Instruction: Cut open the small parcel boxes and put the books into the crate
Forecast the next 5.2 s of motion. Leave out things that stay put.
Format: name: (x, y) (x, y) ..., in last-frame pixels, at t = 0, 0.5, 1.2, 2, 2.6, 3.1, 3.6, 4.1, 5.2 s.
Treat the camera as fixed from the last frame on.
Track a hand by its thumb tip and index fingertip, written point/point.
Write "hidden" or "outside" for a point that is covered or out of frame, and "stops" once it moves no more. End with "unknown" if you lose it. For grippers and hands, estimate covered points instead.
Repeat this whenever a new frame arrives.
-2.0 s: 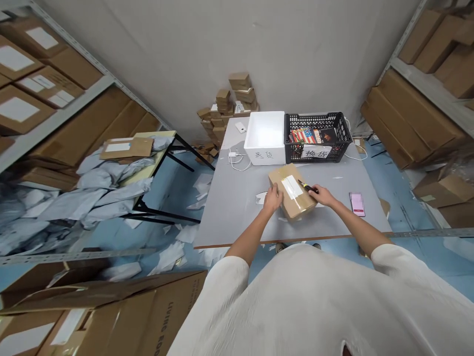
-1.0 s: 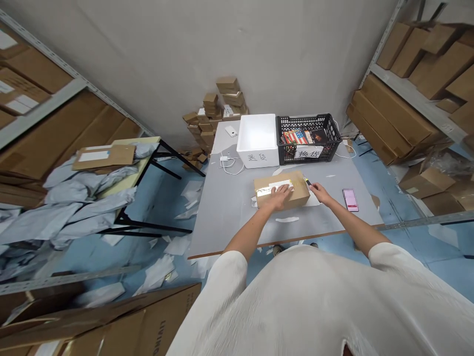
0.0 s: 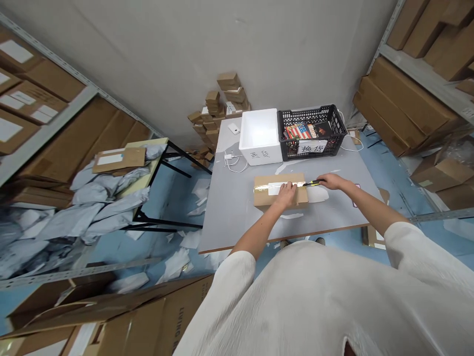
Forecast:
black and yellow utility knife: (315, 183) (320, 188) (321, 185) (319, 184) (328, 186) (329, 188) stops
left hand: (296, 205)/(298, 188) (296, 206)/(297, 189) (292, 185)/(293, 176) (295, 185)/(293, 175) (293, 191)/(292, 181) (291, 191)/(289, 181) (291, 191)/(291, 180) (273, 195)/(266, 183) (266, 197)/(261, 192)
right hand: (317, 185)/(317, 184) (318, 191)/(321, 192) (320, 186)/(321, 188) (321, 187)/(319, 182) (328, 192)/(330, 189) (327, 195)/(331, 192) (315, 189)/(317, 183) (303, 191)/(306, 177) (296, 174)/(297, 172)

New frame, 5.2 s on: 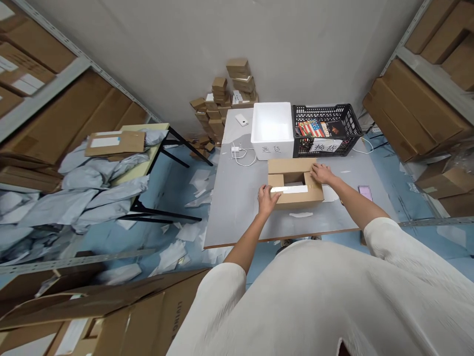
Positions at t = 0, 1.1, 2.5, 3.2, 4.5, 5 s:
small cardboard parcel box with white label: (294, 185) (297, 192) (297, 192) (299, 193) (298, 193) (293, 192)
white translucent wrapping sleeve: hidden (291, 194) (291, 194) (287, 200) (292, 196) (342, 138)
left hand: (278, 194)/(273, 188) (279, 214)/(282, 194) (277, 207)/(276, 178) (278, 210)/(277, 180) (276, 208)/(275, 180) (272, 206)/(273, 180)
right hand: (309, 172)/(309, 170) (304, 183)/(307, 166) (296, 185)/(294, 182) (288, 200)/(282, 201) (296, 186)/(295, 188) (358, 145)/(357, 148)

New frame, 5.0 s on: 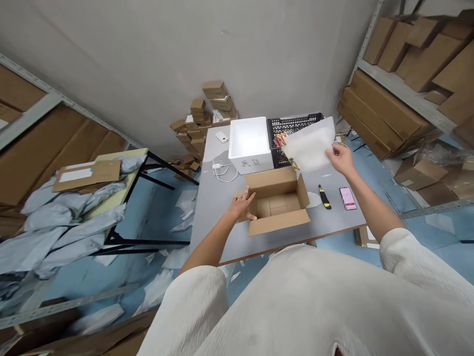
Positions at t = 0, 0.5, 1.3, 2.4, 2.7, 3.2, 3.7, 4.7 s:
small cardboard parcel box with white label: (276, 202) (273, 202) (273, 198) (278, 199) (277, 197) (258, 184) (240, 179) (236, 178)
small cream and pink illustrated book: (304, 152) (325, 183) (316, 198) (315, 201) (315, 201) (315, 201) (315, 201) (311, 198)
white translucent wrapping sleeve: (310, 145) (328, 179) (319, 198) stops
left hand: (255, 220)/(255, 193) (254, 220)/(252, 195) (257, 208)/(249, 192) (254, 214)/(253, 200) (253, 207)/(254, 196) (237, 198)/(239, 191) (222, 196)/(222, 187) (272, 202)/(274, 191)
right hand: (326, 151)/(326, 153) (333, 185)/(333, 187) (321, 195)/(321, 191) (305, 188)/(299, 194) (298, 199)/(300, 191) (280, 187)/(282, 176) (265, 183)/(265, 171) (303, 191)/(301, 185)

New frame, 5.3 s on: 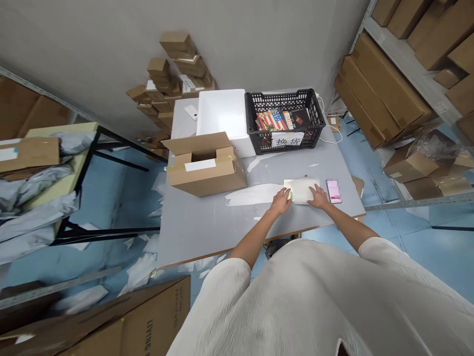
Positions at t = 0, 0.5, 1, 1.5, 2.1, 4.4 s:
small cream and pink illustrated book: (300, 191) (299, 191) (298, 187) (287, 190) (275, 190) (285, 190)
white translucent wrapping sleeve: (302, 191) (302, 190) (301, 187) (288, 196) (279, 201) (272, 204)
left hand: (290, 199)/(290, 190) (297, 206)/(298, 199) (295, 197)/(297, 196) (282, 188)/(285, 188) (261, 196)/(265, 193) (254, 210)/(257, 208)
right hand: (306, 200)/(308, 187) (309, 201)/(306, 199) (303, 194)/(301, 195) (290, 188)/(288, 188) (281, 202)/(278, 195) unknown

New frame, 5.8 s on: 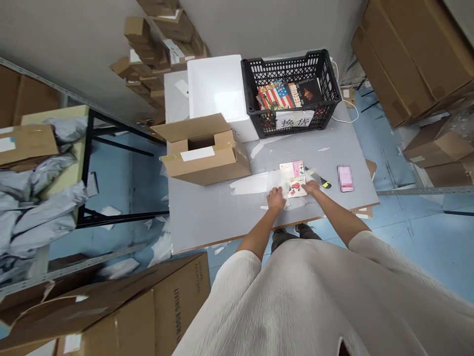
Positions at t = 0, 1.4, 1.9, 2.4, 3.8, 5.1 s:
white translucent wrapping sleeve: (284, 191) (273, 188) (262, 179) (225, 162) (212, 156) (195, 146)
left hand: (284, 200)/(282, 189) (259, 189)/(266, 181) (249, 176)/(251, 169) (223, 172)/(226, 168) (199, 154)/(205, 149) (287, 198)/(291, 189)
right hand: (302, 186)/(305, 186) (309, 186)/(308, 184) (269, 184)/(269, 174) (226, 170)/(223, 164) (209, 153)/(205, 149) (304, 191)/(304, 185)

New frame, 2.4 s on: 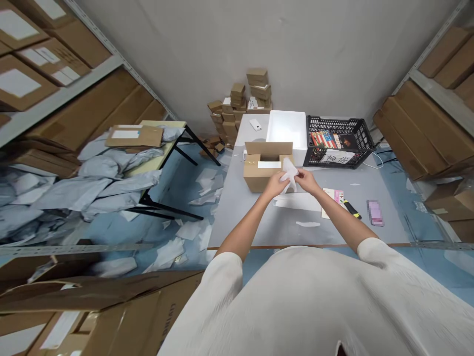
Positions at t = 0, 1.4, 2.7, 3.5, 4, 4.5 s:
small cream and pink illustrated book: (333, 202) (333, 202) (330, 203) (330, 204) (320, 202) (315, 205)
white translucent wrapping sleeve: (290, 173) (272, 170) (263, 160) (263, 160) (263, 160) hidden
left hand: (289, 179)/(290, 177) (268, 166)/(271, 163) (322, 216)/(324, 211) (330, 226)/(326, 214) (321, 208)/(319, 204) (314, 216)/(309, 209)
right hand: (293, 177)/(290, 174) (273, 167)/(269, 164) (335, 215)/(334, 211) (340, 213)/(337, 210) (327, 212)/(325, 211) (325, 219)/(324, 214)

